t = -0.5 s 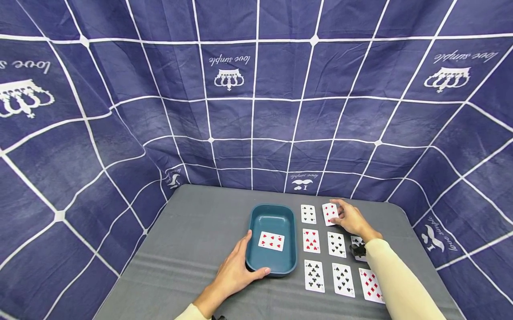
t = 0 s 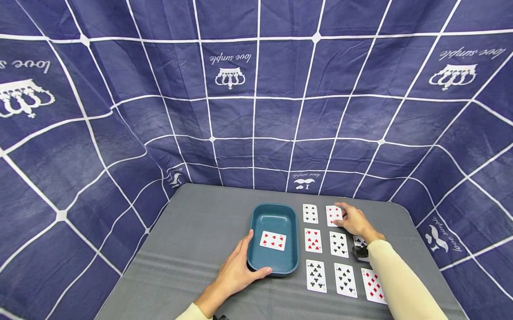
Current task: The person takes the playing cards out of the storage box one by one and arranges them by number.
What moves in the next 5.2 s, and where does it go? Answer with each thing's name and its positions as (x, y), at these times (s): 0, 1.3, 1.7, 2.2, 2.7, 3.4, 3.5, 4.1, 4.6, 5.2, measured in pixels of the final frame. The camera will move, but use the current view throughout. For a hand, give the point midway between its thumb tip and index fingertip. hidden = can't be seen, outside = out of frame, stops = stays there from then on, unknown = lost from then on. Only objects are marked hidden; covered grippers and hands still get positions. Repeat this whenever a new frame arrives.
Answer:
right hand: (335, 216) (334, 216) (334, 215) (334, 213) (331, 209) (314, 206) (311, 207) (298, 214) (284, 228) (274, 238)

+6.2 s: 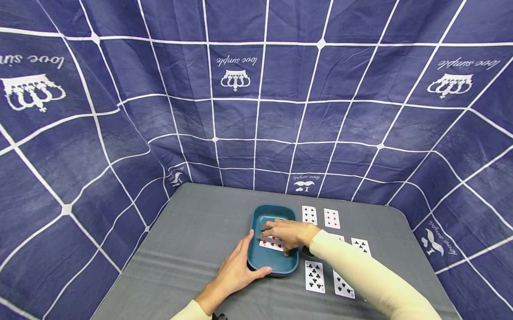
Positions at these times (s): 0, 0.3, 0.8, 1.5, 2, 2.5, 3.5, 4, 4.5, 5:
six of hearts playing card: (272, 242) (272, 241) (274, 241) (272, 242) (275, 240) (275, 239) (277, 243) (276, 241) (273, 238) (269, 230)
right hand: (268, 251) (269, 252) (269, 250) (268, 247) (270, 245) (267, 248) (272, 248) (271, 245) (266, 243) (262, 234)

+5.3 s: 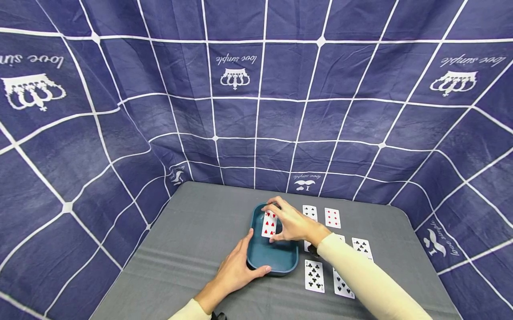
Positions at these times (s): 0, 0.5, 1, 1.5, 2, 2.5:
six of hearts playing card: (269, 224) (276, 216) (293, 208) (312, 204) (331, 202) (344, 208)
right hand: (263, 228) (270, 218) (288, 209) (307, 204) (327, 203) (341, 209)

